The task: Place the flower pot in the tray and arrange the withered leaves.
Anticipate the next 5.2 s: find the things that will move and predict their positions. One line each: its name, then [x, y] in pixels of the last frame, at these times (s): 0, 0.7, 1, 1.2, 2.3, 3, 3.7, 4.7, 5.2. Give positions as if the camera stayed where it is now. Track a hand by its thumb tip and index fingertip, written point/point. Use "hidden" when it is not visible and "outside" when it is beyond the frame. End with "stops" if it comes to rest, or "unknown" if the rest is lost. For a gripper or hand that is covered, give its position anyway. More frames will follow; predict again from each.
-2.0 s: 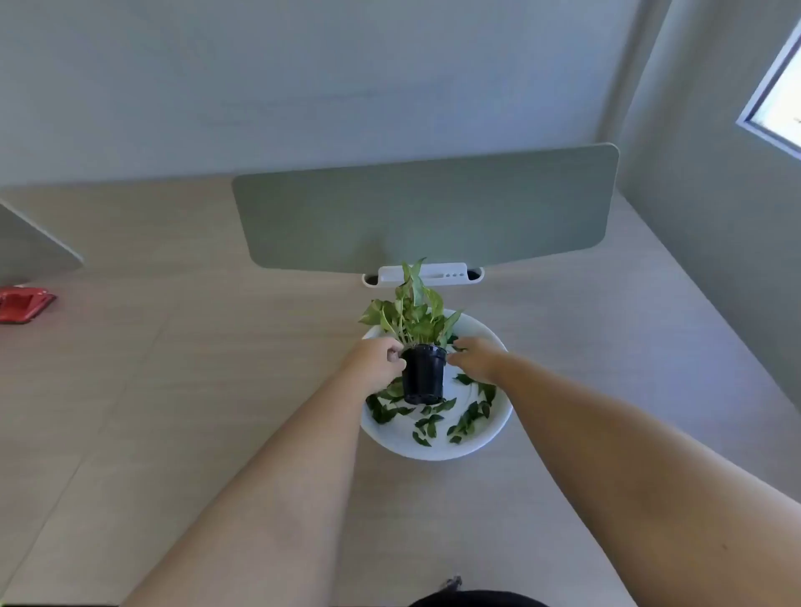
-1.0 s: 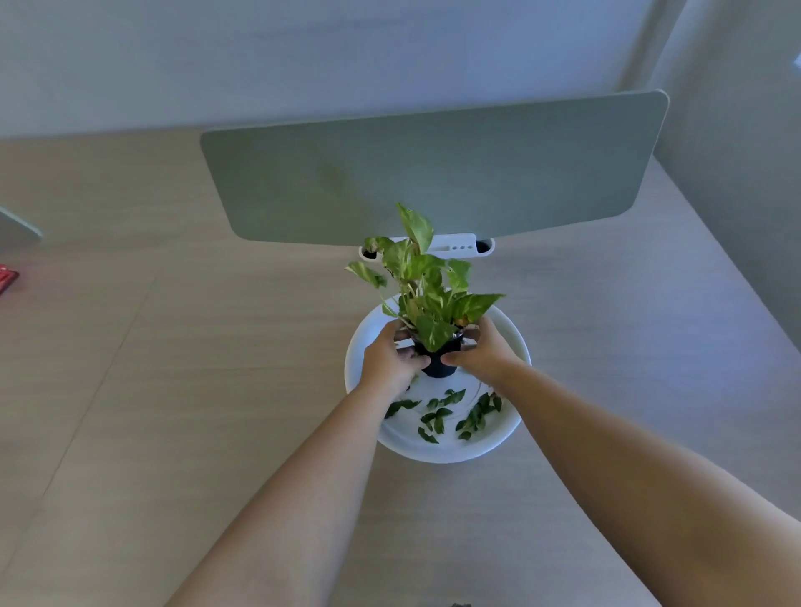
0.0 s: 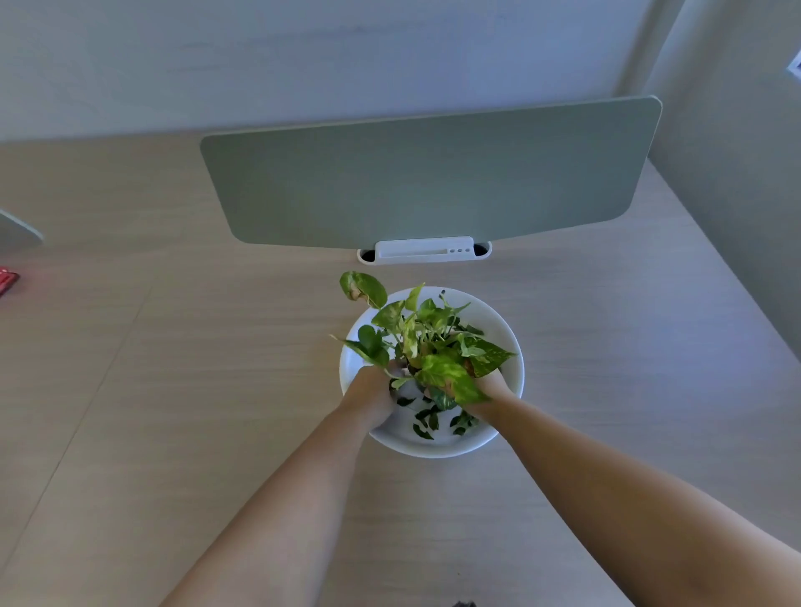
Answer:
bunch of dark green leaves: [402, 399] [402, 399] [402, 399] [402, 399] [415, 416] [423, 412] [413, 429] [429, 430] [423, 432]
bunch of small green leaves: [463, 422] [463, 422] [463, 422] [463, 422] [447, 431] [460, 425] [468, 436] [458, 432] [461, 434]
left hand: [393, 385]/[410, 368] [381, 397]/[392, 389] [359, 409]/[373, 389] [368, 414]/[375, 388] [403, 419]/[410, 405] [425, 428]/[430, 403] [422, 420]/[403, 363] [439, 443]/[436, 414] [406, 432]/[422, 428]
right hand: [456, 371]/[447, 368] [492, 397]/[484, 377] [507, 387]/[508, 373] [515, 384]/[514, 370] [448, 400]/[448, 404] [450, 422]/[460, 418] [465, 412]/[476, 379] [451, 438]/[457, 437] [471, 428]/[471, 442]

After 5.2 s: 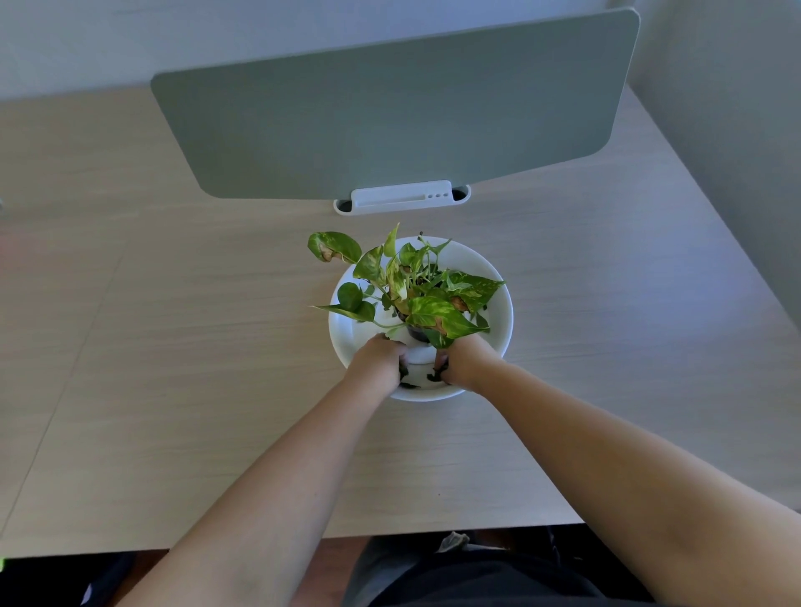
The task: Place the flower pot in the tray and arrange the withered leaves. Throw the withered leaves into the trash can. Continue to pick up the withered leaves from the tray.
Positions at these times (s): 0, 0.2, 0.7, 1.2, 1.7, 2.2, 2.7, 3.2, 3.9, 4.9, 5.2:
bunch of dark green leaves: [403, 370] [400, 368] [420, 355] [570, 436] [745, 587] [722, 596] hidden hidden hidden hidden hidden
bunch of small green leaves: [439, 369] [443, 363] [479, 345] [626, 448] outside outside hidden hidden hidden hidden hidden
left hand: [387, 372]/[403, 368] [382, 371]/[402, 371] [424, 359]/[424, 350] [578, 447]/[584, 436] [754, 604]/[770, 601] [706, 566]/[718, 548] [729, 558]/[743, 544] [516, 405]/[519, 397] [409, 346]/[392, 322] [425, 330]/[408, 300] [386, 328]/[383, 328]
right hand: [449, 363]/[450, 376] [449, 365]/[449, 373] [471, 342]/[477, 338] [620, 440]/[631, 439] outside outside outside [611, 409]/[591, 394] [442, 347]/[452, 335] [429, 339]/[442, 318] [423, 326]/[443, 313]

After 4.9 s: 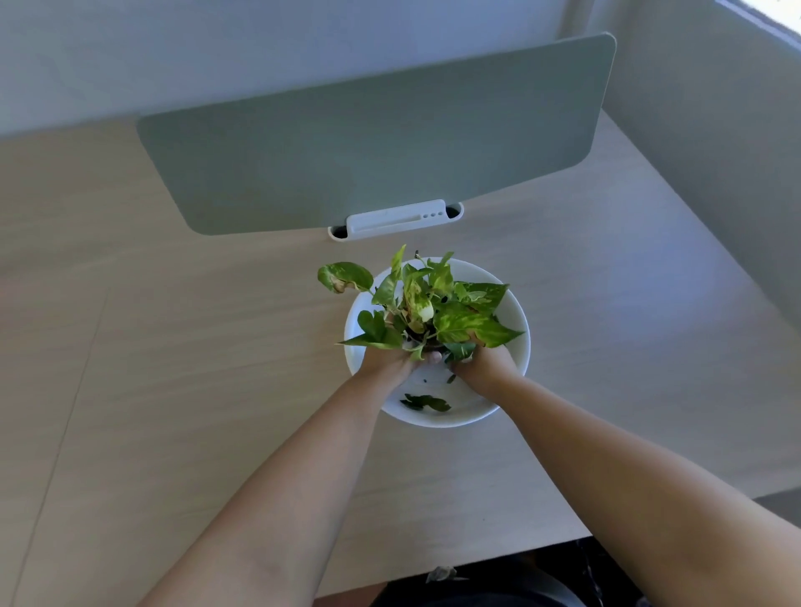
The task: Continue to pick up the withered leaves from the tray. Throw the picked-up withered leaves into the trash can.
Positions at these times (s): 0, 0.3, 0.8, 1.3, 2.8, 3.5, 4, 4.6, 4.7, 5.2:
clump of withered leaves: [425, 403] [425, 403] [425, 403] [425, 403] [436, 408] [419, 399] [406, 392] [498, 412] [545, 423] [782, 554]
small wad of dark leaves: hidden hidden [460, 375] [470, 390] [456, 399] [459, 396] [464, 386] [559, 404] [609, 425] outside
left hand: [452, 355]/[425, 324] [405, 355]/[400, 354] [396, 363]/[397, 363] [389, 366]/[389, 352] [437, 399]/[411, 372] [402, 401]/[408, 389] [399, 399]/[413, 401] [512, 418]/[511, 409] [561, 429]/[560, 419] outside
right hand: [451, 361]/[458, 338] [443, 349]/[458, 333] [457, 373]/[456, 378] [481, 348]/[475, 315] [460, 398]/[460, 389] [465, 397]/[465, 402] [465, 395]/[465, 391] [553, 393]/[560, 391] [606, 413]/[616, 413] outside

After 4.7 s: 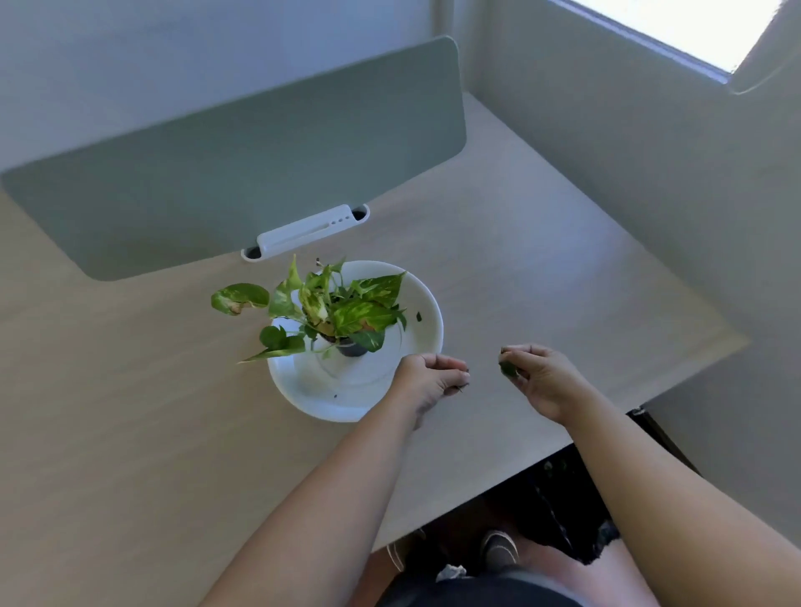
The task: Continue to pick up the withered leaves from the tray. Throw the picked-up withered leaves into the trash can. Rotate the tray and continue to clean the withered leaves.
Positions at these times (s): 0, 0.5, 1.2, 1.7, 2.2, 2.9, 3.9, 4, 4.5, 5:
green plant in a black pot: [334, 315] [334, 315] [334, 315] [334, 315] [334, 315] [334, 295] [322, 296] stops
round white tray: [354, 342] [354, 342] [354, 342] [354, 342] [354, 342] [357, 329] [341, 328] stops
clump of withered leaves: [456, 380] [666, 439] hidden hidden hidden hidden hidden hidden hidden hidden
small wad of dark leaves: [508, 368] [712, 466] hidden hidden hidden hidden hidden hidden hidden hidden
left hand: [468, 381]/[465, 373] [679, 451]/[683, 447] [656, 462]/[663, 447] [551, 415]/[551, 412] [326, 413]/[300, 413] [289, 360]/[290, 344] [311, 384]/[324, 395] [297, 378]/[308, 374] [293, 381]/[324, 379] [348, 382]/[369, 380]
right hand: [503, 359]/[508, 355] [701, 456]/[711, 454] [713, 471]/[697, 463] [607, 384]/[593, 378] [454, 334]/[442, 329] [424, 360]/[415, 360] [364, 387]/[366, 387] [364, 379]/[359, 381] [386, 352]/[371, 360] [412, 318]/[393, 310]

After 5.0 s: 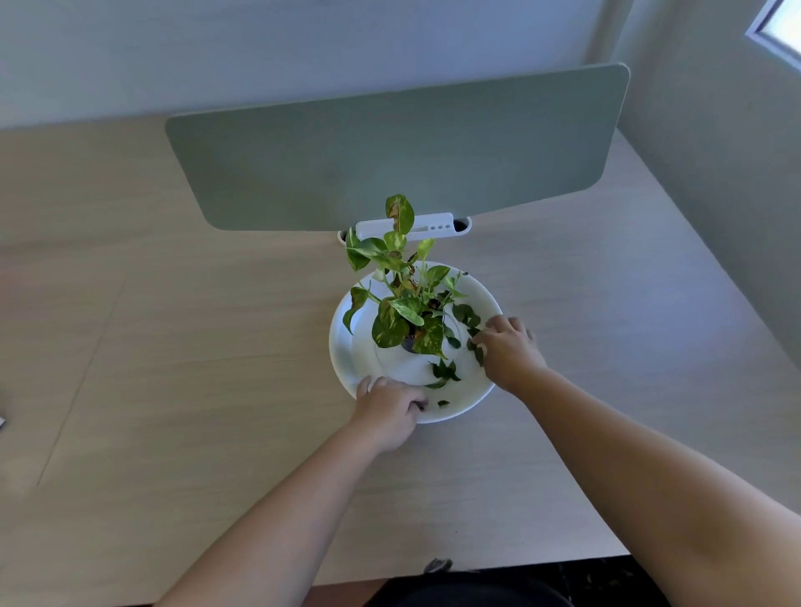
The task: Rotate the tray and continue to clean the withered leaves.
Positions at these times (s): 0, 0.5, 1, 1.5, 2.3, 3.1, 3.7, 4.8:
green plant in a black pot: [408, 305] [408, 305] [431, 304] [440, 320] [437, 327] stops
round white tray: [418, 343] [418, 346] [427, 348] [434, 366] stops
sprig of green leaves: [444, 372] [444, 372] [444, 372] [444, 372] [427, 419] [431, 421] [413, 411] [391, 406]
bunch of withered green leaves: [469, 325] [469, 325] [469, 325] [469, 325] [455, 421] [471, 411] [443, 424] [453, 421]
left hand: [409, 399]/[428, 404] [346, 383]/[361, 360] [364, 378]/[368, 376] [380, 392]/[383, 405] [428, 405]/[429, 390] [405, 396]/[385, 368] [398, 411]/[410, 409] [383, 408]/[384, 419]
right hand: [491, 355]/[473, 339] [493, 389]/[478, 373] [422, 430]/[433, 416] [404, 425]/[418, 425] [470, 412]/[444, 408] [492, 380]/[481, 379] [456, 420]/[445, 415] [444, 424]/[446, 420]

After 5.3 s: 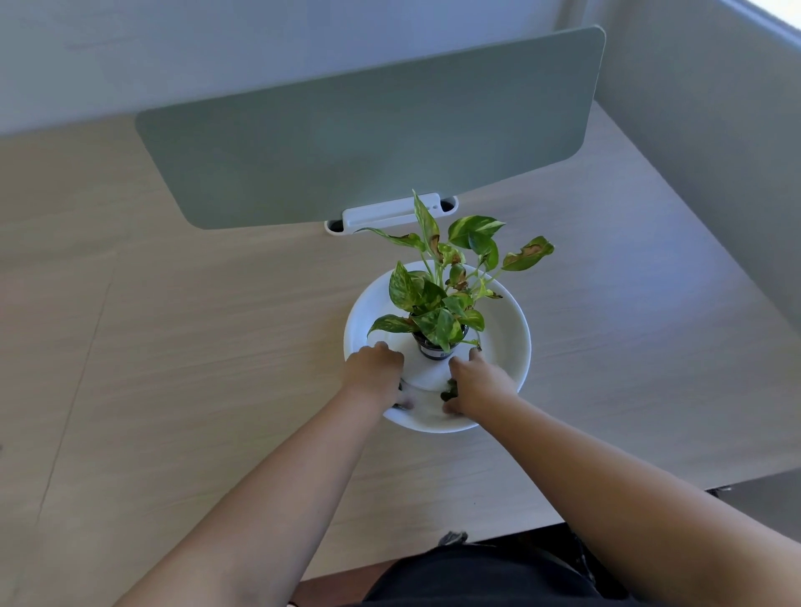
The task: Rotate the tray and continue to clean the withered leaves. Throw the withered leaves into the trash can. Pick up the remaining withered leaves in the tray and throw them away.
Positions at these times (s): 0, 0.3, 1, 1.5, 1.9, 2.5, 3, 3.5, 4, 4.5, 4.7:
sprig of green leaves: [400, 389] [401, 388] [421, 381] [565, 414] [793, 523] outside outside hidden hidden hidden hidden
bunch of withered green leaves: [449, 392] [440, 399] [492, 371] [620, 395] outside [765, 578] [765, 578] hidden hidden hidden hidden
left hand: [410, 401]/[387, 374] [391, 385]/[390, 378] [410, 388]/[411, 383] [548, 428]/[558, 422] [743, 531]/[756, 524] [772, 547]/[768, 540] [758, 526]/[756, 505] [525, 423]/[520, 401] [377, 386]/[381, 381] [367, 377]/[376, 386] [373, 375]/[388, 383]
right hand: [448, 406]/[459, 373] [454, 400]/[443, 387] [484, 367]/[482, 363] [606, 387]/[612, 384] [784, 524]/[800, 526] outside/[779, 578] outside/[787, 511] [585, 409]/[563, 405] [465, 384]/[485, 377] [447, 393]/[465, 385] [474, 390]/[471, 394]

